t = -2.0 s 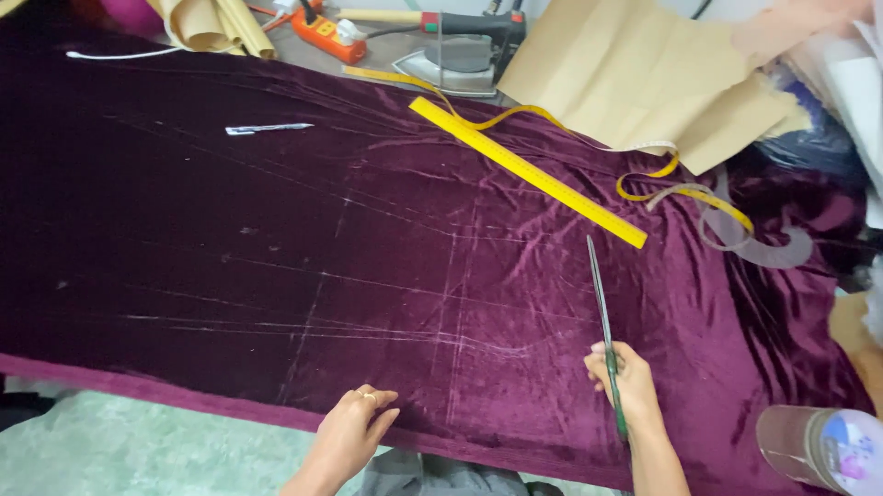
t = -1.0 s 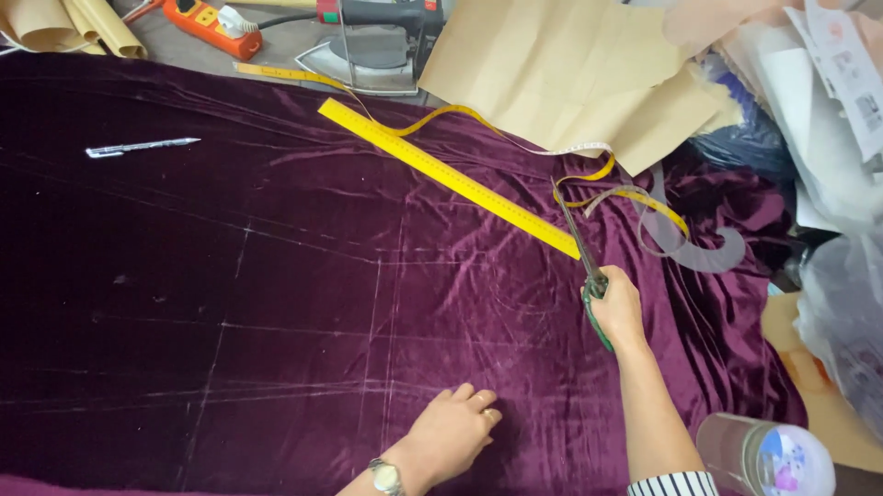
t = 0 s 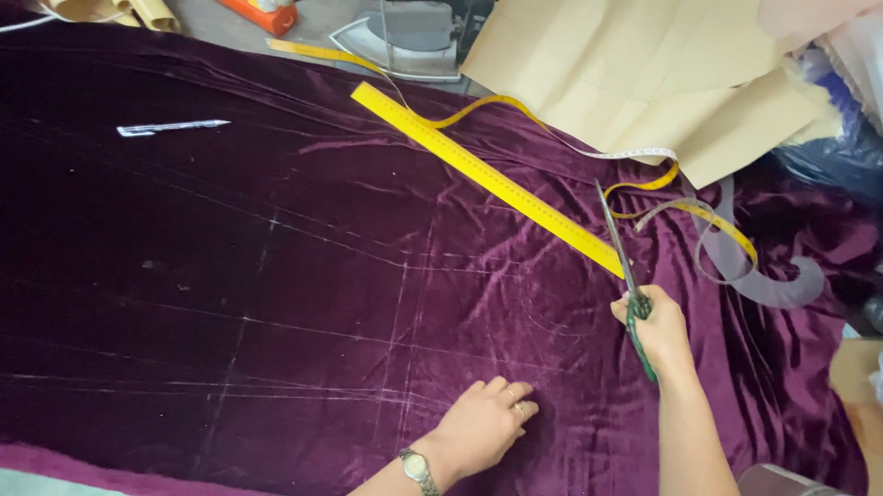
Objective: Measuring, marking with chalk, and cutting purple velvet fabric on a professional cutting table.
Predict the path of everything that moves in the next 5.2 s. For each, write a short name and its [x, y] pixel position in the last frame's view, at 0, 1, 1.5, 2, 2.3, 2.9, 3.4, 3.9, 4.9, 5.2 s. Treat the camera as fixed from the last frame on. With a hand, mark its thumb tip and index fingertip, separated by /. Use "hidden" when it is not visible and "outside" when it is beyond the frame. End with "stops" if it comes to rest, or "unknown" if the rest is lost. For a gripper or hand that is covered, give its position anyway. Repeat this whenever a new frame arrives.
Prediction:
green-handled scissors: [632, 287] [592, 260] [584, 264] [674, 270] [678, 280] [671, 276] [643, 285] [635, 285] stops
yellow and white measuring tape: [648, 152] [648, 152] [648, 152] [648, 152] [648, 152] [648, 152] [648, 152] [648, 152] [640, 174] [631, 182]
left hand: [522, 433]/[535, 408] [359, 426]/[365, 421] [376, 426]/[382, 418] [371, 418]/[376, 407] [380, 415]/[386, 406] [377, 417]/[382, 404] [381, 418]/[387, 405] [380, 421]/[386, 407] [364, 423]/[366, 411] [368, 420]/[372, 407]
right hand: [614, 308]/[625, 302] [585, 278]/[568, 288] [569, 294]/[592, 281] [656, 298]/[681, 276] [668, 312]/[687, 284] [667, 311]/[685, 282] [647, 317]/[647, 286] [656, 287]/[655, 266] [645, 188]/[642, 160] [639, 170]/[634, 182]

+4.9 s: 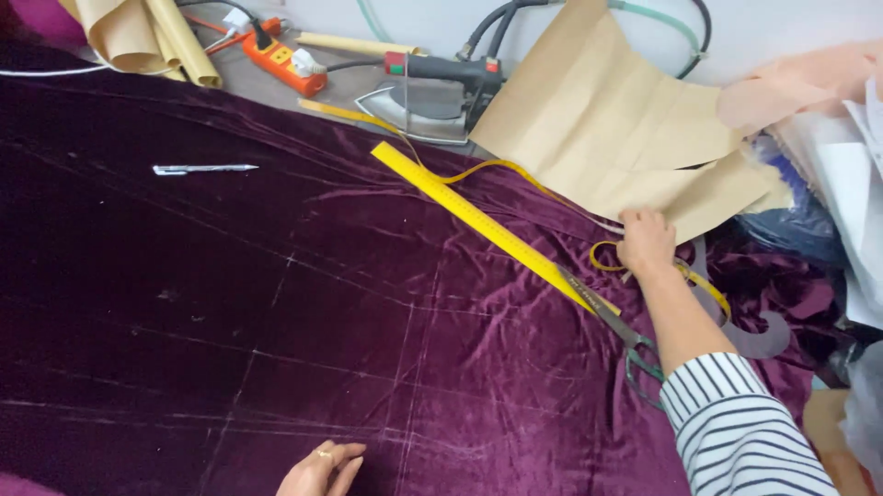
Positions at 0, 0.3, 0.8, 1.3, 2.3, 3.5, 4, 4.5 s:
yellow and white measuring tape: [621, 230] [613, 237] [597, 241] [444, 444] [259, 378] [312, 362] [382, 356] [421, 353]
left hand: [359, 460]/[362, 447] [362, 458]/[366, 445] [372, 450]/[375, 413] [411, 433]/[414, 431] outside [43, 280]/[53, 240] unknown
right hand: [625, 242]/[622, 218] [620, 227]/[616, 237] [599, 248]/[597, 247] [446, 464]/[435, 449] [432, 405]/[443, 433] [446, 464]/[446, 448] outside outside

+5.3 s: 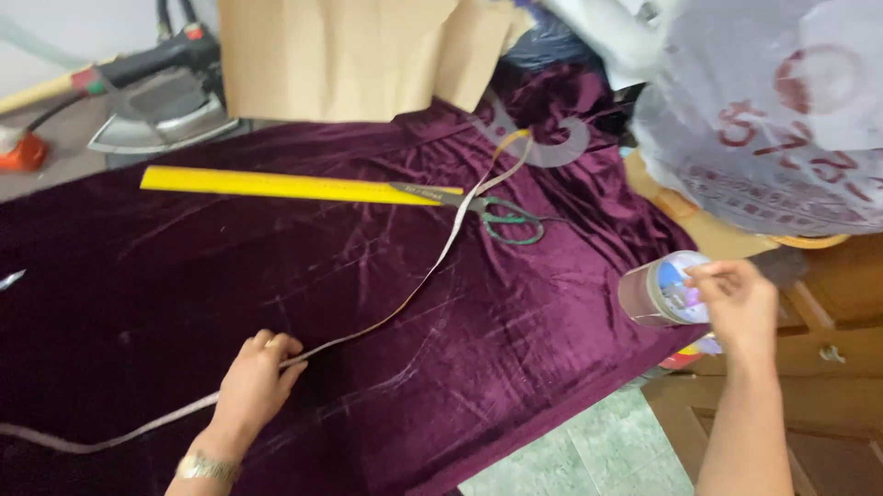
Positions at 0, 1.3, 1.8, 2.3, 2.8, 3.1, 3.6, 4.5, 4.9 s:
green-handled scissors: [469, 203] [463, 194] [461, 197] [462, 191] [420, 209] stops
yellow and white measuring tape: [324, 346] [363, 347] stops
yellow ruler: [306, 187] [302, 182] [301, 185] [198, 180] outside outside outside hidden hidden
left hand: [302, 368]/[298, 354] [304, 203]/[301, 177] [301, 206]/[302, 181] [221, 207]/[243, 171] outside outside outside unknown
right hand: [694, 276]/[699, 278] [480, 206]/[475, 192] [477, 221]/[480, 200] [475, 216]/[486, 198] [445, 223]/[439, 225] [92, 491]/[83, 479] outside outside outside

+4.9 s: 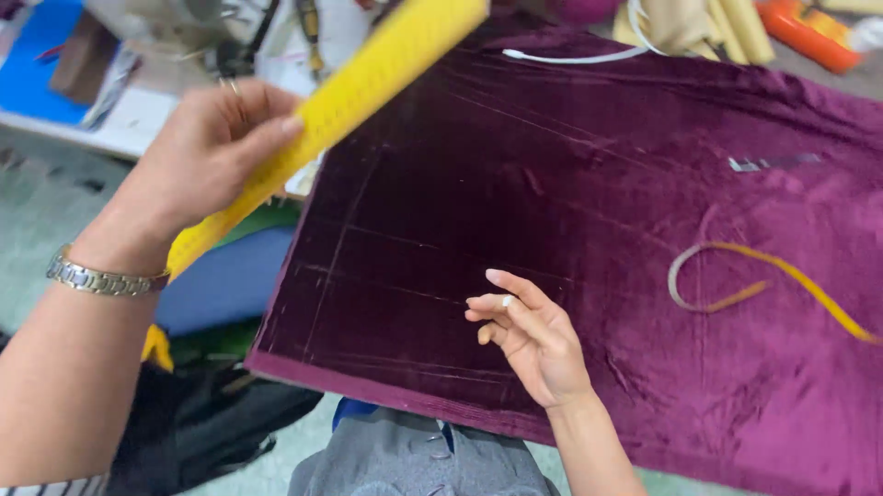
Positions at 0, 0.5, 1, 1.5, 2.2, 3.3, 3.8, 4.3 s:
yellow ruler: [283, 158] [277, 129] [317, 144] [417, 190] [401, 143] [400, 146] [410, 142] [409, 141]
small white chalk piece: [506, 302] [452, 324] [425, 330] [449, 369] [373, 348] hidden hidden hidden
left hand: [298, 124]/[309, 134] [347, 163]/[360, 163] [377, 187]/[391, 196] [458, 236]/[472, 248] [390, 230]/[397, 225] [390, 234]/[396, 222] [396, 233]/[398, 222] [400, 227]/[402, 218]
right hand: [507, 303]/[489, 275] [450, 330]/[450, 318] [420, 335]/[428, 316] [444, 372]/[453, 359] [370, 352]/[372, 346] [386, 324]/[386, 329] unknown

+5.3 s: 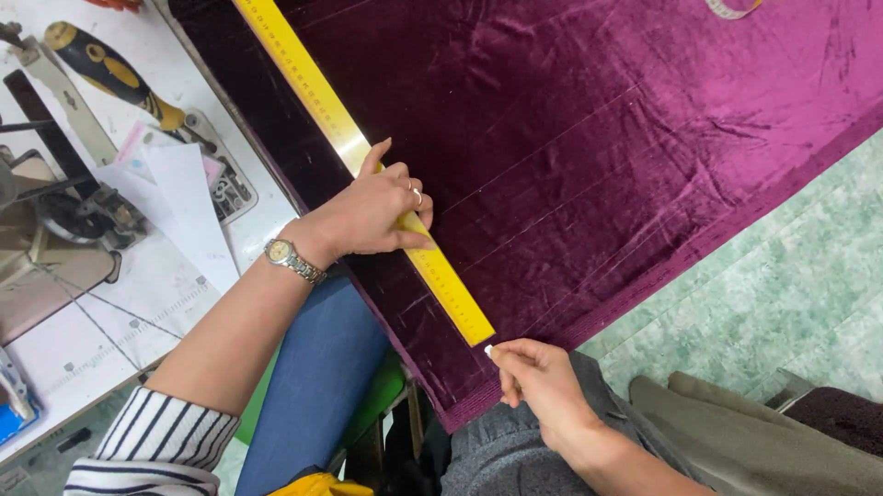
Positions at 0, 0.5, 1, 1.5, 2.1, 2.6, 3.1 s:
yellow ruler: [353, 149] [361, 163] [366, 174] [367, 179] [369, 174] stops
left hand: [434, 249]/[420, 234] [437, 254]/[427, 244] stops

